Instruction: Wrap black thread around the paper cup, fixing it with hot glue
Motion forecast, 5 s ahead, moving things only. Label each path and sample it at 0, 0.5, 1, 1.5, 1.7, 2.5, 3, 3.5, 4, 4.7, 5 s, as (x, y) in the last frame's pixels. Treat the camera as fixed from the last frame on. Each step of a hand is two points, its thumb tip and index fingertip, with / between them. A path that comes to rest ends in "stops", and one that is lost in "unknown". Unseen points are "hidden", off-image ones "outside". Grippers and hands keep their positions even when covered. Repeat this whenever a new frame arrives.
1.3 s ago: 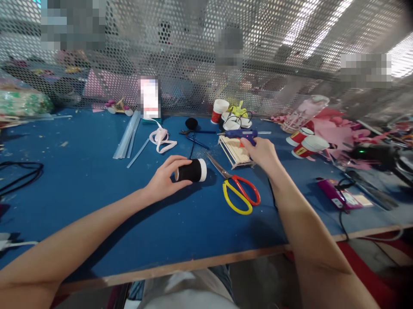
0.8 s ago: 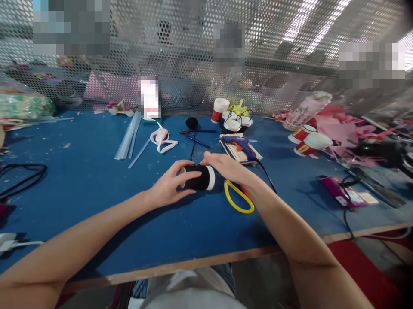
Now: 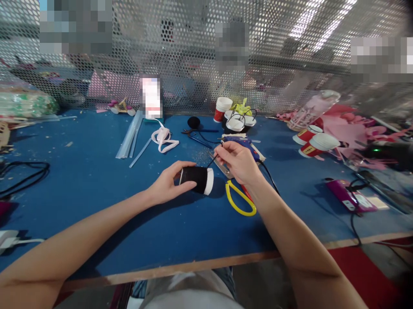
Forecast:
paper cup wrapped in black thread: (197, 180) (199, 188) (202, 189) (201, 186) (197, 179) (193, 168) (192, 173) (198, 184) (199, 187) (194, 177) (195, 175)
blue hot glue gun: (245, 144) (245, 144) (245, 144) (245, 144) (245, 144) (245, 144) (245, 144) (245, 144) (245, 144) (242, 142) (245, 135)
black thread strand: (212, 160) (216, 164) (213, 161) (208, 156) (206, 154) (201, 148) (201, 148) (194, 153) (192, 153) (195, 148) (195, 148)
left hand: (195, 183)/(196, 166) (197, 186)/(198, 175) (198, 196)/(202, 176) (197, 198)/(201, 173) (195, 187)/(196, 166) (193, 180)/(191, 157) (194, 182)/(194, 159) (198, 196)/(204, 170) (199, 199)/(204, 176) (194, 187)/(199, 166) (193, 183)/(200, 163)
right hand: (217, 148)/(217, 152) (219, 143)/(224, 150) (211, 149)/(216, 157) (204, 160)/(210, 166) (202, 163)/(208, 168) (208, 157)/(209, 166) (210, 165)/(207, 162) (214, 159)/(198, 170) (200, 158)/(193, 164) (244, 150)/(246, 150) (246, 148)/(252, 139)

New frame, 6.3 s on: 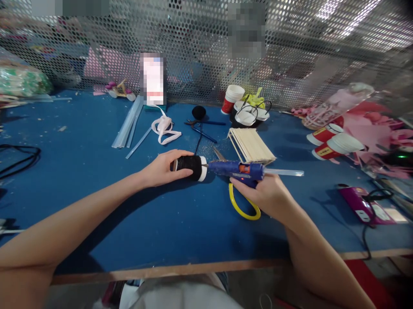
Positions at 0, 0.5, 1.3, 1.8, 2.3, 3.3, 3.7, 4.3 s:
paper cup wrapped in black thread: (191, 167) (192, 169) (193, 172) (195, 173) (195, 175) (194, 172) (193, 169) (192, 168)
left hand: (191, 172)/(194, 156) (191, 175)/(196, 156) (190, 182)/(200, 162) (189, 182)/(200, 165) (188, 185)/(200, 170) (190, 182)/(199, 163) (191, 179)/(197, 159) (191, 175)/(193, 156)
right hand: (231, 179)/(233, 177) (238, 178)/(235, 178) (239, 180)/(235, 180) (240, 178)/(238, 179) (237, 178)/(240, 181) (239, 181)/(237, 178) (239, 183)/(235, 182) (240, 183)/(236, 183)

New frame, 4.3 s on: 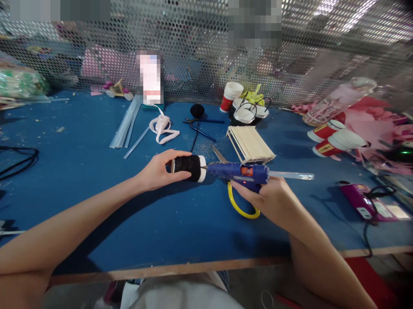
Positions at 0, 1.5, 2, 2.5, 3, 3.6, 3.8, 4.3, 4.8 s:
paper cup wrapped in black thread: (190, 167) (194, 172) (194, 173) (196, 177) (196, 182) (199, 192) (200, 194) (201, 193) (202, 189)
blue hot glue gun: (243, 173) (240, 163) (255, 133) (260, 143) stops
black thread strand: (196, 140) (196, 140) (196, 140) (196, 140) (219, 160) (219, 162) (218, 161) (214, 158) (206, 155)
left hand: (189, 174)/(191, 155) (190, 184)/(200, 166) (189, 184)/(199, 167) (191, 189)/(203, 172) (194, 190)/(199, 166) (195, 197)/(202, 178) (196, 201)/(204, 179) (196, 206)/(207, 178) (194, 205)/(205, 175)
right hand: (237, 182)/(235, 181) (233, 173)/(234, 173) (252, 140)/(260, 144) (203, 158)/(207, 173) (219, 144)/(220, 152) (219, 144)/(224, 154) (217, 146)/(222, 156) (209, 154)/(214, 162) (203, 161)/(211, 170)

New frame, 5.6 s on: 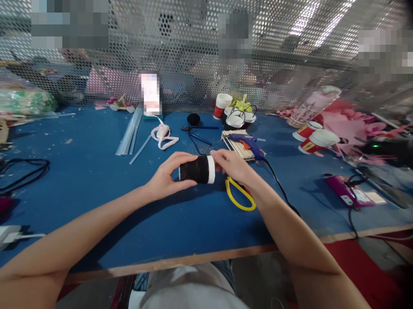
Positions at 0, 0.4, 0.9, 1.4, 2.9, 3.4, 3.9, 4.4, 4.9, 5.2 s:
paper cup wrapped in black thread: (197, 170) (196, 167) (197, 176) (200, 188) (190, 168) stops
blue hot glue gun: (249, 143) (249, 143) (249, 143) (249, 143) (234, 156) (234, 163) (234, 166) (234, 166) (232, 167) (231, 169)
left hand: (194, 184)/(198, 159) (196, 185)/(195, 154) (197, 190)/(200, 163) (200, 200)/(207, 173) (189, 178)/(194, 159) (189, 178)/(194, 159) (189, 178)/(195, 159) (189, 178)/(195, 160) (189, 177)/(194, 158) (189, 177)/(193, 157)
right hand: (209, 154)/(213, 164) (209, 165)/(209, 171) (213, 158)/(202, 157) (192, 150)/(186, 163) (227, 169)/(229, 174) (227, 172)/(232, 178) (231, 176)/(229, 175) (229, 177)/(229, 176) (229, 177)/(228, 177) (228, 178)/(227, 181)

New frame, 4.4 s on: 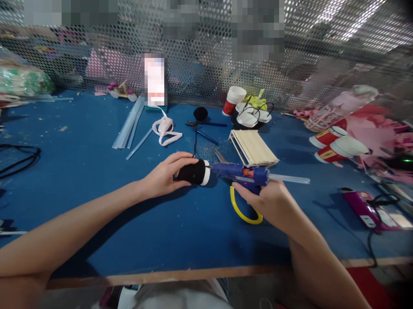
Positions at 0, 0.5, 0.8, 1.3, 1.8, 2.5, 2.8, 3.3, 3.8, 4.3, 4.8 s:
blue hot glue gun: (245, 174) (243, 176) (242, 179) (241, 182) (242, 179) (244, 175) (241, 171) (244, 175) (242, 180) (242, 180) (246, 176)
left hand: (190, 182)/(199, 162) (191, 181)/(197, 159) (191, 181)/(196, 158) (192, 179)/(195, 157) (193, 180)/(194, 157) (191, 184)/(201, 165) (192, 184)/(202, 167) (192, 182)/(198, 159) (192, 178)/(193, 156) (192, 176)/(190, 155) (193, 182)/(196, 158)

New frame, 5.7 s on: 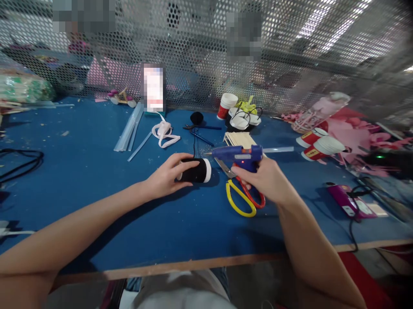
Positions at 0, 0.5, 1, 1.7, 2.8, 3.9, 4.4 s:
paper cup wrapped in black thread: (195, 170) (194, 169) (198, 179) (200, 183) (203, 182) (199, 170) (200, 179)
blue hot glue gun: (240, 155) (250, 141) (257, 148) stops
black thread strand: (194, 144) (194, 144) (194, 144) (218, 163) (212, 152) (204, 147) (207, 150)
left hand: (191, 182)/(199, 164) (193, 180)/(198, 159) (195, 192)/(204, 170) (198, 191)/(198, 171) (198, 199)/(202, 170) (195, 186)/(196, 159) (198, 190)/(200, 166)
right hand: (232, 167)/(236, 168) (251, 144)/(260, 149) (192, 170)/(190, 170) (216, 152)/(221, 160) (209, 159)/(216, 167) (214, 165)/(212, 170) (221, 160)/(210, 156)

